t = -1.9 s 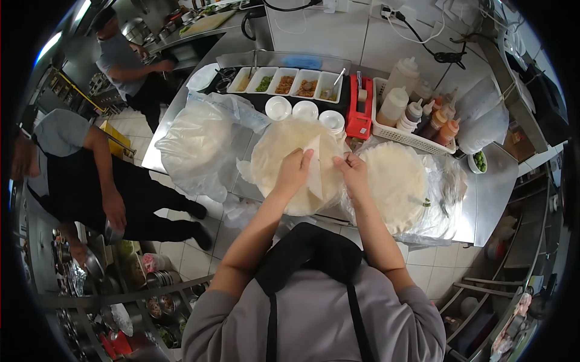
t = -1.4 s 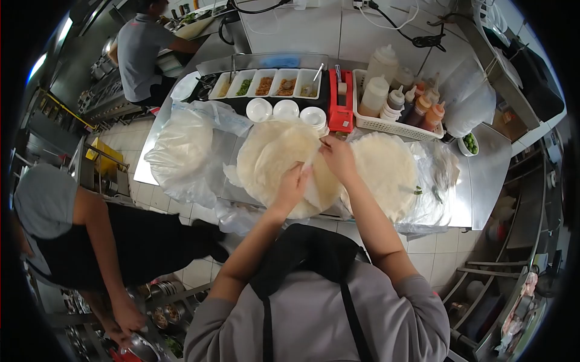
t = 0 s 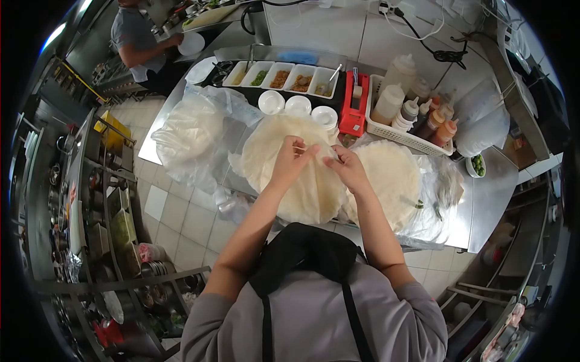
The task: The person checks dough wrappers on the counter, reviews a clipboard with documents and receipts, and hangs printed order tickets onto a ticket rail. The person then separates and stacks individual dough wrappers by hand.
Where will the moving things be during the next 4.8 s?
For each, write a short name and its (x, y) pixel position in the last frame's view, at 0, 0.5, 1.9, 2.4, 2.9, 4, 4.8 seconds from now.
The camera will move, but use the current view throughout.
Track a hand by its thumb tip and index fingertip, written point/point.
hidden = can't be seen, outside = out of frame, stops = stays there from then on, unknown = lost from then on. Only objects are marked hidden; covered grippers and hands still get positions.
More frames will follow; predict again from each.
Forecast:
stuck-together bunch of dough wrappers: (306, 181) (305, 181) (288, 186) (294, 150) (296, 161) (291, 159) (291, 159)
thin round dough wrapper: (304, 179) (301, 179) (276, 180) (248, 149) (258, 161) (251, 171) (252, 186)
left hand: (313, 145)/(304, 151) (309, 142)/(300, 147) (263, 142)/(258, 145) (222, 120)/(224, 129) (238, 139)/(231, 138) (238, 143)/(230, 149) (248, 159)/(237, 159)
right hand: (325, 160)/(322, 156) (322, 162)/(322, 157) (275, 148)/(275, 145) (327, 144)/(324, 144) (331, 156)/(336, 147) (286, 157)/(289, 140) (286, 157)/(288, 141)

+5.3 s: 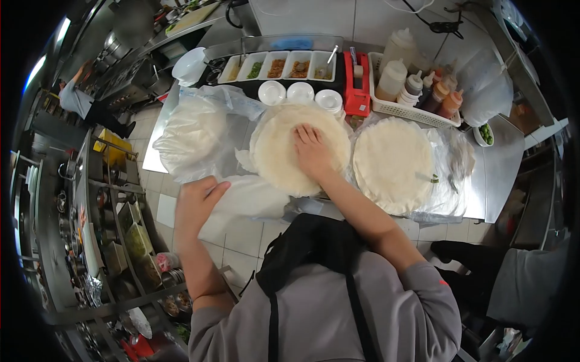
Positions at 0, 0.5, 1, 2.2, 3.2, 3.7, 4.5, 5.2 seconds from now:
stuck-together bunch of dough wrappers: (299, 149) (299, 149) (299, 149) (295, 148) (297, 149) (303, 152) (304, 159) (314, 157)
thin round dough wrapper: (246, 199) (347, 196) (402, 169) (397, 162) stops
thin round dough wrapper: hidden hidden hidden (312, 153) (303, 151) (303, 156) (296, 159) (297, 155)
left hand: (229, 188)/(215, 194) (318, 214)/(303, 201) (396, 139)/(393, 136) (319, 141)/(320, 143) (312, 135)/(316, 144) (301, 139)/(297, 150) (282, 133)/(282, 137) (274, 148)/(277, 150)
right hand: (293, 148)/(294, 131) (349, 209)/(332, 172) (421, 150)/(422, 151) (330, 144)/(327, 149) (320, 138)/(321, 137) (327, 133)/(330, 131) (317, 129)/(312, 124) (309, 117)/(313, 117)

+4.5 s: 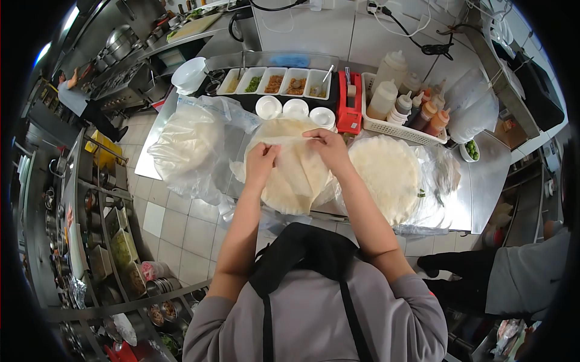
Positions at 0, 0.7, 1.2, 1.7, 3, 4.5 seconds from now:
stuck-together bunch of dough wrappers: (297, 172) (307, 171) (299, 166) (311, 173) (296, 154) (296, 162)
thin round dough wrapper: (290, 172) (292, 168) (265, 165) (286, 165) (210, 163) (263, 181)
left hand: (278, 146)/(278, 150) (270, 160)/(273, 162) (248, 132)/(252, 148) (283, 146)/(285, 151) (165, 147)/(172, 154) (274, 197)/(258, 176)
right hand: (312, 143)/(307, 138) (305, 132)/(308, 132) (309, 132)/(305, 139) (317, 134)/(320, 131) (340, 135)/(334, 138) (294, 204)/(286, 169)

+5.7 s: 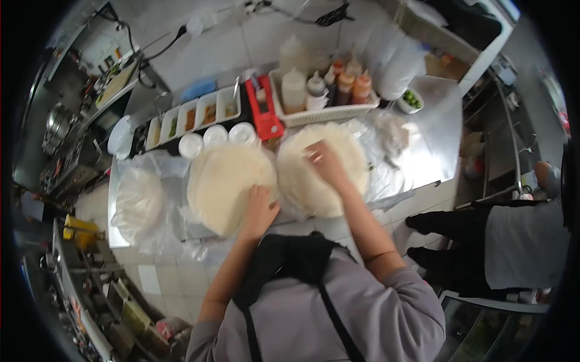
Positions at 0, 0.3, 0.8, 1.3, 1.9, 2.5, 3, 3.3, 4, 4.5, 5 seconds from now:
printed order ticket: hidden outside outside outside (495, 132) hidden hidden hidden hidden hidden hidden
printed order ticket: hidden hidden outside outside (460, 166) (471, 127) (425, 109) (400, 150) (168, 317) (80, 280) (52, 233)
left hand: (276, 204)/(268, 193) (269, 210)/(266, 198) (259, 211)/(258, 208) (304, 199)/(305, 189) (473, 143)/(444, 105) (463, 115)/(461, 110) (416, 96)/(405, 90) (393, 122)/(394, 117) (159, 297)/(166, 289) (81, 286)/(83, 282) (69, 285)/(71, 284)
right hand: (307, 159)/(309, 151) (301, 136)/(302, 132) (479, 5)/(485, 12) outside (499, 127)/(490, 118) unknown

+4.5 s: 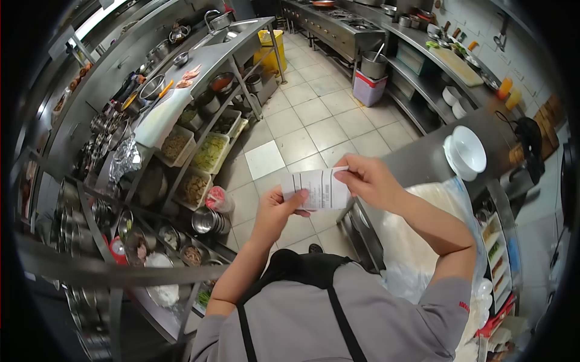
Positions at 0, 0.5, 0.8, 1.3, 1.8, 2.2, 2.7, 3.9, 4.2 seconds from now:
printed order ticket: (316, 189) (315, 43) (394, 19) hidden hidden hidden hidden hidden hidden
left hand: (303, 192)/(309, 189) (230, 84)/(233, 85) (278, 50)/(281, 51) (357, 36)/(357, 38) (409, 44)/(409, 47) (429, 61)/(428, 58) (430, 72)/(429, 68) (446, 98)/(447, 99) (437, 121)/(435, 122)
right hand: (339, 177)/(338, 178) (330, 44)/(335, 44) (403, 26)/(408, 29) unknown

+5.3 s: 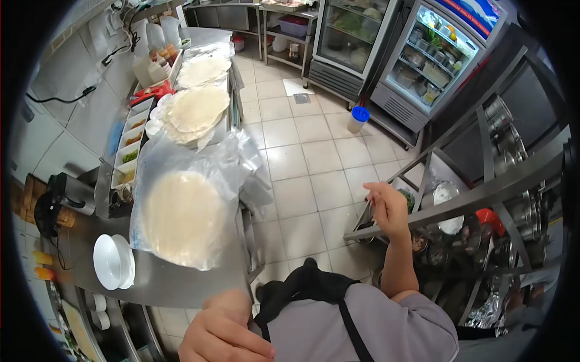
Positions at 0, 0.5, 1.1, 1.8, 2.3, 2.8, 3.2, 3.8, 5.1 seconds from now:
thin round dough wrapper: (203, 71) (203, 71) (203, 71) (203, 71) (203, 70) (203, 63) (212, 59) (196, 70) (199, 78)
left hand: outside (341, 155)/(340, 145) (281, 25)/(283, 18) (221, 67)/(218, 68) (207, 62)/(206, 62) (198, 63)/(197, 69) (212, 61)/(209, 65) (196, 61)/(189, 68) (199, 75)/(198, 80)
right hand: (378, 194)/(367, 186) (367, 121)/(358, 112) (334, 55)/(330, 54) (242, 45)/(241, 46) (208, 57)/(207, 57) (198, 33)/(198, 33) (203, 28)/(201, 31) (189, 51)/(186, 53) (193, 51)/(188, 54)

